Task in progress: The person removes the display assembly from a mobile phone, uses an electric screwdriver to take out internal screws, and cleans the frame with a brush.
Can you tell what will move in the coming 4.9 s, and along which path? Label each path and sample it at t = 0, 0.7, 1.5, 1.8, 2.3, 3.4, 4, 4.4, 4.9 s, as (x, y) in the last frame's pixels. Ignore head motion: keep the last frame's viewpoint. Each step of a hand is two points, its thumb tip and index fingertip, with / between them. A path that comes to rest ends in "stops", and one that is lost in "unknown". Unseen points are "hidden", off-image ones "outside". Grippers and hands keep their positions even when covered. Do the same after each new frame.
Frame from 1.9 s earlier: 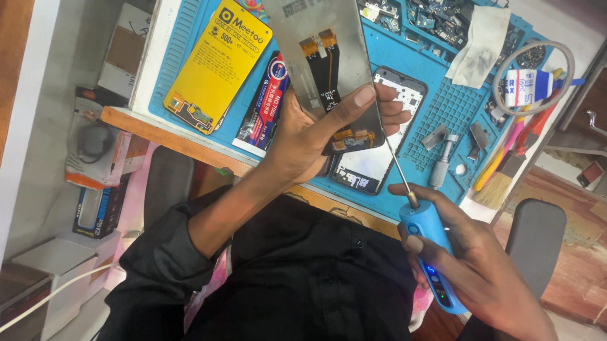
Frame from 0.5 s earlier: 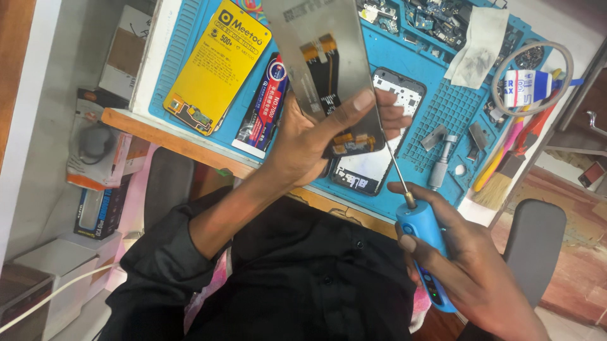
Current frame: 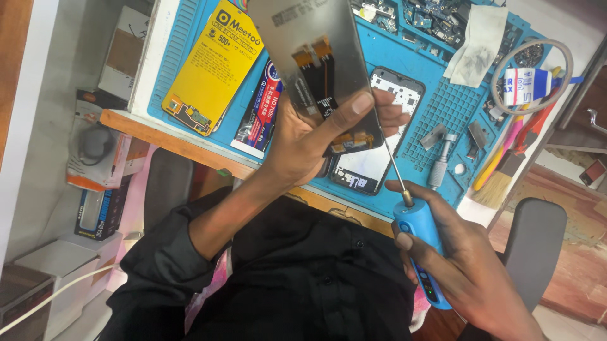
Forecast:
phone display assembly: (319, 64) (336, 81) (350, 94) (350, 94) (360, 104) (361, 102) (363, 107) (360, 106) (376, 109)
blue electric screwdriver: (420, 241) (423, 238) (417, 234) (413, 231) (413, 224) (423, 236) (422, 237) (416, 233) (440, 209)
left hand: (363, 105)/(381, 103) (377, 123)/(396, 122) (376, 119)/(397, 88) (378, 120)/(403, 108) (385, 126)/(412, 111) (386, 130)/(411, 113) (383, 132)/(410, 109) (387, 130)/(412, 112) (375, 130)/(400, 87)
right hand: (398, 238)/(392, 190) (402, 237)/(398, 186) (399, 235)/(398, 180) (392, 232)/(397, 177) (394, 223)/(402, 175) (402, 233)/(399, 185) (402, 237)/(401, 186) (397, 230)/(397, 184) (416, 206)/(433, 149)

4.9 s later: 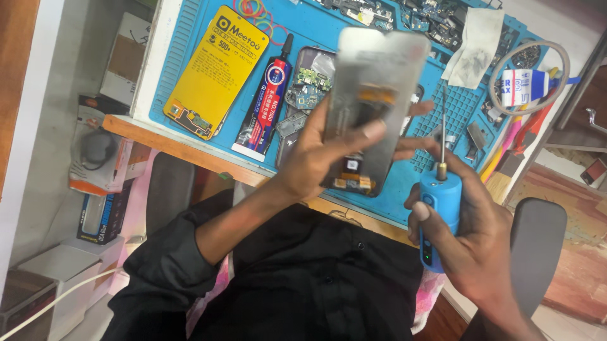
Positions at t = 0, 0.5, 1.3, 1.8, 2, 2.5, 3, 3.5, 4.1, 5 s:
phone display assembly: (373, 112) (358, 102) (348, 110) (357, 122) (372, 138) (348, 133) (359, 145) (363, 146) (369, 153) (348, 168)
blue electric screwdriver: (439, 210) (423, 223) (420, 230) (417, 234) (421, 226) (413, 233) (417, 230) (418, 224) (431, 213) (475, 196)
left hand: (372, 133)/(397, 90) (371, 133)/(392, 82) (366, 118)/(395, 92) (381, 134)/(407, 116) (390, 150)/(417, 132) (362, 125)/(395, 95) (382, 137)/(407, 129) (388, 144)/(410, 114) (391, 153)/(417, 116) (377, 129)/(421, 120)
right hand: (415, 208)/(431, 151) (408, 224)/(408, 176) (403, 236)/(400, 182) (399, 234)/(400, 183) (401, 227)/(411, 174) (397, 239)/(405, 187) (402, 234)/(409, 184) (403, 229)/(414, 174) (407, 215)/(426, 157) (449, 208)/(462, 143)

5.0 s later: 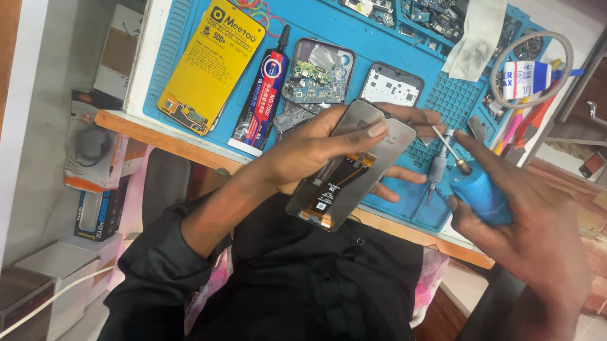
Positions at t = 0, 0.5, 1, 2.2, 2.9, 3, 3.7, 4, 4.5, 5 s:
phone display assembly: (349, 164) (341, 162) (345, 155) (337, 149) (335, 154) (336, 154) (338, 152) (336, 149) (326, 166) (326, 166)
blue electric screwdriver: (478, 192) (466, 193) (459, 194) (441, 196) (457, 197) (459, 198) (438, 203) (458, 188) (451, 196) (453, 198)
left hand: (380, 124)/(425, 114) (376, 125)/(412, 126) (374, 111)/(413, 112) (365, 106)/(405, 101) (369, 115)/(402, 117) (368, 115)/(403, 115) (368, 113)/(405, 107) (365, 110)/(404, 95) (372, 136)/(404, 130) (371, 140)/(403, 136)
right hand: (451, 205)/(466, 138) (449, 214)/(447, 151) (440, 212)/(446, 151) (420, 205)/(431, 147) (438, 214)/(445, 157) (440, 215)/(446, 158) (425, 219)/(429, 161) (435, 201)/(447, 146) (435, 214)/(434, 153) (442, 218)/(433, 155)

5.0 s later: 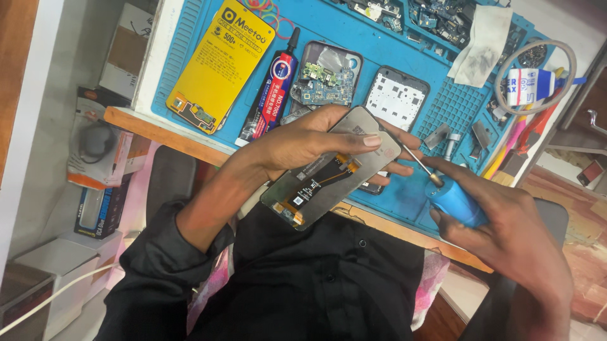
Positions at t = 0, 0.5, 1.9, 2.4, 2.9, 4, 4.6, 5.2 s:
phone display assembly: (330, 168) (328, 169) (331, 181) (333, 183) (337, 180) (333, 184) (339, 176) (337, 180)
blue electric screwdriver: (453, 201) (451, 201) (441, 202) (431, 202) (430, 203) (435, 202) (436, 201) (446, 206)
left hand: (376, 142)/(406, 139) (376, 144)/(405, 141) (386, 158)/(400, 163) (391, 159)/(404, 166) (392, 155)/(407, 166) (391, 165)/(403, 174) (392, 152)/(409, 160) (394, 161)/(407, 172)
right hand: (443, 221)/(435, 159) (438, 221)/(433, 161) (431, 224)/(424, 162) (414, 219)/(417, 161) (414, 222)/(417, 163) (419, 220)/(418, 160) (419, 218)/(427, 163) (431, 227)/(429, 170)

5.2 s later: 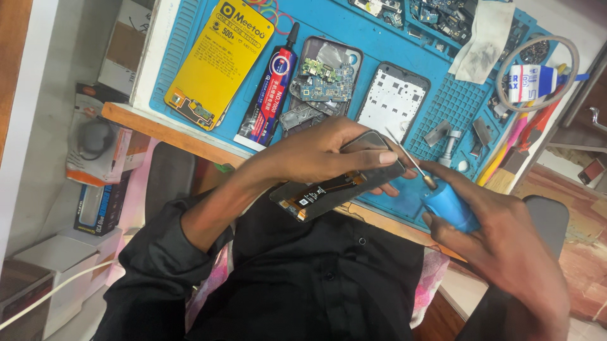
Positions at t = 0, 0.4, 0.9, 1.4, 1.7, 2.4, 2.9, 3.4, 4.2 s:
phone display assembly: (337, 178) (336, 174) (333, 177) (334, 178) (336, 180) (342, 183) (337, 201) (363, 92) (321, 57)
blue electric screwdriver: (447, 205) (445, 206) (441, 205) (439, 207) (437, 207) (452, 186) (438, 204) (414, 208) (409, 223)
left hand: (394, 159)/(408, 170) (392, 152)/(409, 157) (390, 156)/(400, 167) (390, 159)/(402, 168) (392, 163)/(402, 172) (394, 164)/(422, 142) (356, 108)/(417, 113) (397, 154)/(415, 112) (379, 131)/(375, 67)
right hand: (432, 225)/(430, 168) (430, 223)/(425, 170) (428, 227)/(420, 173) (425, 228)/(415, 173) (422, 227)/(414, 172) (418, 198)/(439, 140) (413, 200)/(419, 156) (390, 196)/(410, 169) (389, 223)/(385, 163)

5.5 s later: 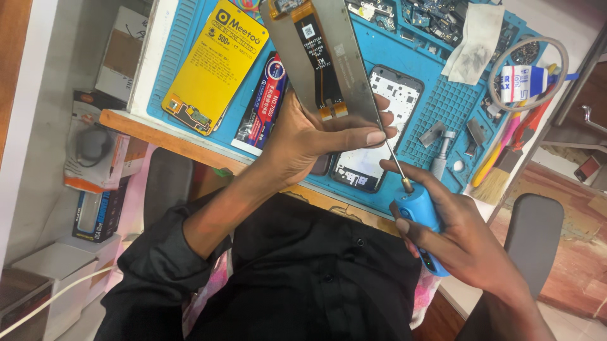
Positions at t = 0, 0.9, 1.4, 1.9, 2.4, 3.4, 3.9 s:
phone display assembly: (322, 68) (326, 73) (316, 70) (271, 83) (288, 71) (342, 94) (320, 74)
blue electric screwdriver: (420, 220) (408, 227) (415, 230) (414, 224) (430, 222) (415, 214) (422, 209)
left hand: (373, 139)/(375, 97) (363, 109)/(380, 105) (342, 91)/(361, 76) (228, 114)/(317, 87) (320, 148)/(354, 56) (374, 136)/(371, 108) (360, 108)/(357, 85)
right hand: (402, 225)/(383, 167) (400, 241)/(369, 186) (393, 235)/(375, 186) (389, 235)/(380, 185) (388, 218)/(411, 188) (396, 216)/(400, 163) (406, 211)/(418, 145)

